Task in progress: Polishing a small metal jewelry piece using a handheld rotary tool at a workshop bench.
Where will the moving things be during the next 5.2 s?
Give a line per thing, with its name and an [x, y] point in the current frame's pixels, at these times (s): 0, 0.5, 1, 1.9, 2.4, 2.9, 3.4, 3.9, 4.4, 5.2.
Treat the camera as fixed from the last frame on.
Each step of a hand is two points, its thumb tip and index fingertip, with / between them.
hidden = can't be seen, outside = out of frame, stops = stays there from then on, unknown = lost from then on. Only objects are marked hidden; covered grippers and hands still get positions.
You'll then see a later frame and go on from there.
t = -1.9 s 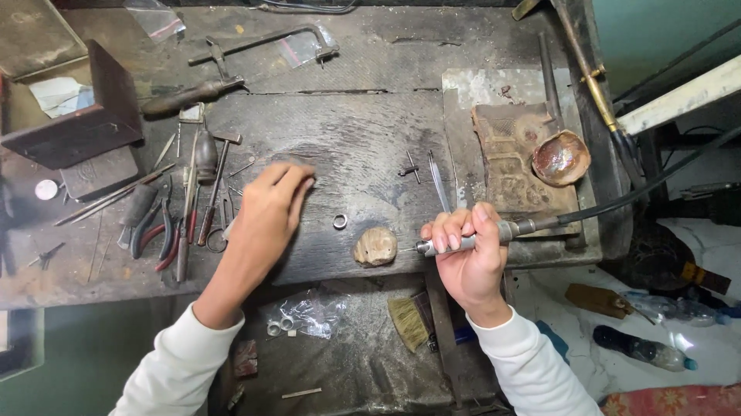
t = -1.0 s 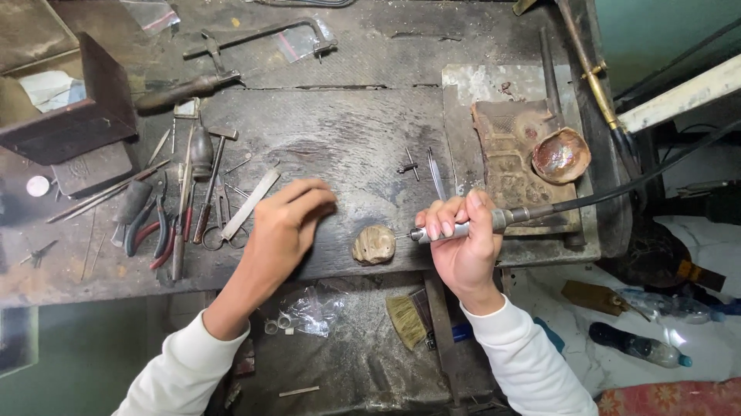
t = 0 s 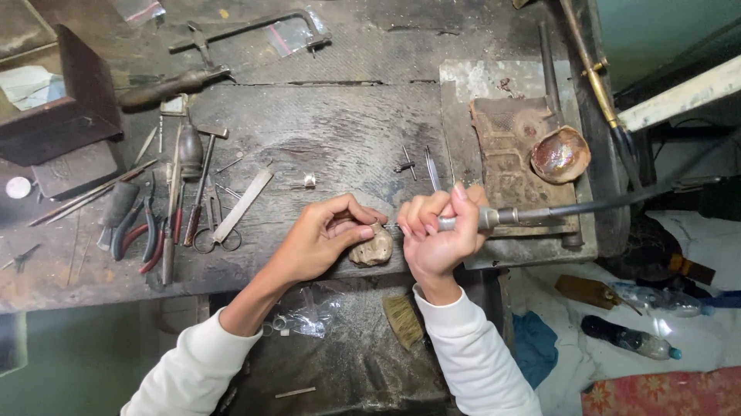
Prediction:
rotary tool handpiece with flexible shaft: [465, 220] [458, 231] [455, 232] [454, 230] [450, 232] [448, 228] [452, 222] [459, 228] stops
right hand: [462, 187]/[454, 214] [443, 201]/[442, 222] [440, 198]/[441, 223] [439, 198]/[438, 221] [429, 199]/[432, 222] [422, 199]/[429, 220] [428, 197]/[432, 218] [437, 201]/[439, 223] stops

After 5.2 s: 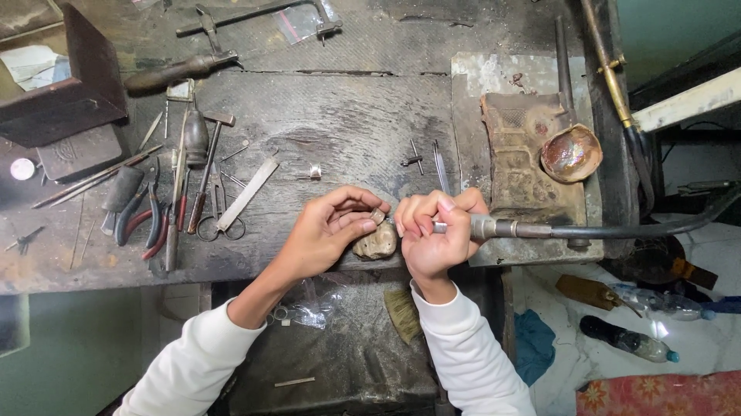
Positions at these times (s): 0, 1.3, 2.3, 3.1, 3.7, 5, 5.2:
rotary tool handpiece with flexible shaft: [465, 228] [453, 220] [455, 218] [452, 214] [494, 226] [597, 264] [595, 260]
silver ring: [379, 216] [381, 220] [381, 222] [382, 221] [379, 220] [366, 224] [341, 219]
left hand: [376, 225]/[377, 203] [378, 222]/[375, 227] [381, 223]/[373, 227] [379, 223]/[370, 224] [376, 221]/[375, 218] [361, 234]/[355, 208] [336, 228]/[348, 211]
right hand: [443, 197]/[446, 220] [422, 195]/[431, 217] [421, 196]/[432, 218] [419, 193]/[427, 214] [466, 204]/[468, 222] [579, 235]/[567, 254] [578, 231]/[566, 250]

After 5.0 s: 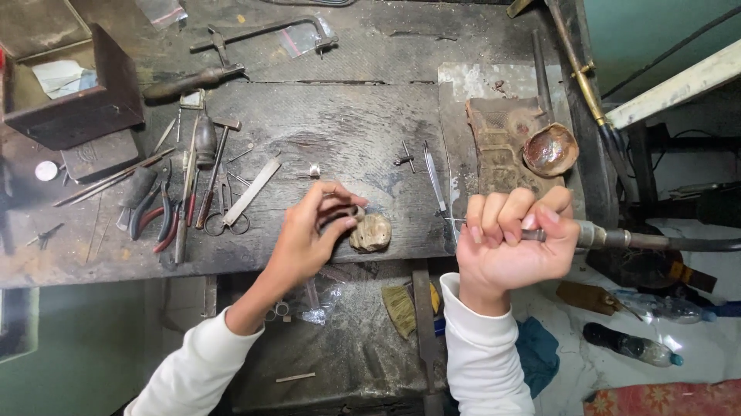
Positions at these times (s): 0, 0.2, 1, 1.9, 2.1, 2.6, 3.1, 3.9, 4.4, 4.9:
rotary tool handpiece with flexible shaft: [562, 235] [560, 231] [486, 224] [466, 228] [481, 225] [497, 216] [509, 220] [454, 214] [448, 213] [447, 213]
silver ring: [359, 214] [336, 209] [332, 206] [332, 206] [332, 206] [332, 206] [332, 206] [378, 209] stops
flat pale file: [251, 191] [251, 191] [303, 196] [342, 221] [229, 167] [209, 179] [235, 223] stops
left hand: [355, 225]/[350, 201] [332, 220]/[343, 204] [306, 215]/[301, 206] [332, 233]/[336, 212] [234, 177]/[223, 170] [267, 188]/[261, 166] [326, 215]/[330, 195] [376, 213]/[378, 202] [375, 217]/[375, 212] [373, 218]/[372, 214]
right hand: [545, 210]/[536, 228] [544, 207]/[536, 225] [465, 197]/[460, 221] [448, 202]/[440, 230] [466, 197]/[458, 223] [480, 190]/[470, 217] [501, 187]/[490, 215] [433, 184]/[432, 210] [423, 187]/[425, 212] [423, 187]/[425, 211]

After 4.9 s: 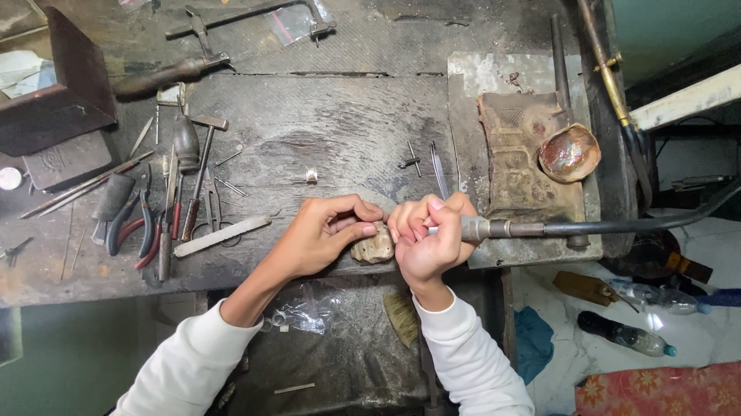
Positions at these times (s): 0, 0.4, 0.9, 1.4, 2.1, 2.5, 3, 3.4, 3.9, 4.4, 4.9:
left hand: [375, 231]/[373, 226] [375, 230]/[373, 225] [375, 230]/[371, 224] [377, 230]/[372, 228] [377, 231]/[376, 227] [377, 227]/[378, 224] [370, 213]/[384, 210] [380, 228]/[386, 214] [377, 229]/[377, 222] stops

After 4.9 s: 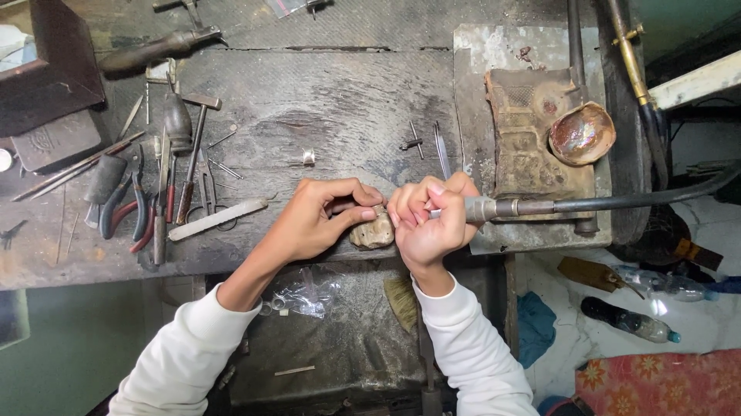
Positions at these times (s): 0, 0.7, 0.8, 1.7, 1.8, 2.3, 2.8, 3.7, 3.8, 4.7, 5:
rotary tool handpiece with flexible shaft: [463, 210] [457, 209] [457, 208] [484, 211] [490, 210] [508, 208] [510, 207] [541, 216] [541, 216] [481, 205] [473, 208]
silver ring: [379, 209] [378, 211] [378, 211] [377, 206] [374, 202] [370, 202] [370, 203] hidden hidden [270, 167] [270, 167]
silver ring: [308, 156] [308, 156] [308, 156] [308, 156] [308, 156] [308, 156] [308, 156] [308, 156] [308, 156] [383, 208] [380, 208]
left hand: [376, 213]/[374, 210] [375, 214]/[372, 210] [375, 214]/[372, 210] [375, 213]/[381, 189] [370, 210]/[376, 181] [368, 214]/[370, 179] [369, 217]/[372, 183] [321, 194]/[331, 172] [280, 179]/[291, 156] [379, 214]/[387, 196] [372, 214]/[381, 201]
right hand: [432, 182]/[437, 209] [425, 184]/[433, 208] [426, 183]/[433, 209] [451, 187]/[456, 211] [458, 187]/[462, 210] [481, 185]/[482, 206] [483, 184]/[484, 205] [518, 188]/[518, 212] [521, 188]/[519, 212] [455, 182]/[460, 202] [442, 184]/[448, 206]

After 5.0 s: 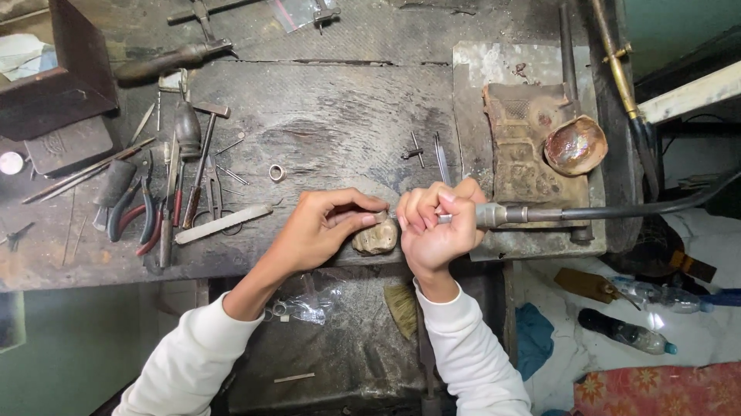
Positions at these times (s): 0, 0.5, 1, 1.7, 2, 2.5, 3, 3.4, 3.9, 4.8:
left hand: [375, 221]/[383, 208] [377, 220]/[382, 204] [381, 221]/[380, 219] [380, 223]/[378, 221] [382, 223]/[378, 223] [381, 222]/[378, 222] [381, 221]/[383, 216] [368, 201]/[381, 198] [380, 221]/[389, 204] [381, 221]/[383, 216]

